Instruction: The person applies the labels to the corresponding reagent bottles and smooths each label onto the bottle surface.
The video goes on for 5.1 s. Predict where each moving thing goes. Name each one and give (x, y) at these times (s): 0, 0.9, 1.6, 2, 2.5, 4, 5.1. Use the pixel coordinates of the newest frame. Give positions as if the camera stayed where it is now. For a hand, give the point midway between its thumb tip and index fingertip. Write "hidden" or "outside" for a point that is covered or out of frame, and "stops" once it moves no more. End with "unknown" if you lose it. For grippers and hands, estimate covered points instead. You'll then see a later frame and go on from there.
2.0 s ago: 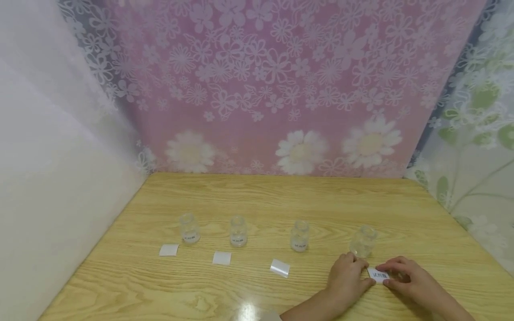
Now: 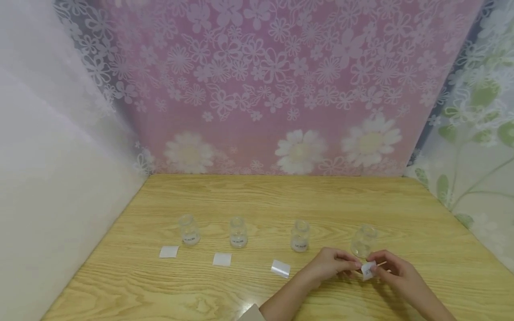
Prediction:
white label with handwritten characters: (369, 270) (368, 271) (361, 263) (365, 264) (366, 259) (381, 249) (372, 261)
white label backing paper: hidden hidden hidden hidden (357, 255) (353, 276) (353, 276)
left hand: (364, 264) (365, 266) (366, 264) (364, 261) (355, 254) (343, 265) (374, 263)
right hand: (374, 261) (375, 261) (368, 264) (373, 261) (380, 255) (394, 250) (379, 256)

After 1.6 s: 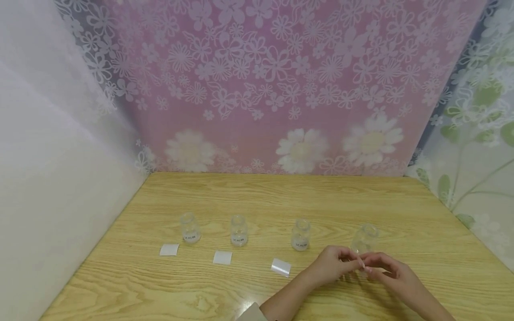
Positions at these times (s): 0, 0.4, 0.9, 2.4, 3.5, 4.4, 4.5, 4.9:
white label with handwritten characters: (361, 263) (366, 264) (367, 258) (382, 249) (373, 261) (369, 257) stops
white label backing paper: hidden hidden (358, 255) (354, 275) stops
left hand: (366, 264) (365, 261) (356, 253) (343, 265) (375, 263) (367, 254) stops
right hand: (369, 264) (374, 261) (381, 255) (395, 250) (380, 256) stops

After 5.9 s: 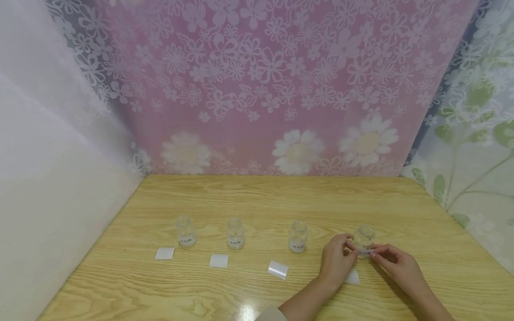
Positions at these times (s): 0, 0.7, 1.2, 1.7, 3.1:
left hand: (361, 250) (359, 245) (362, 239) (360, 240) unknown

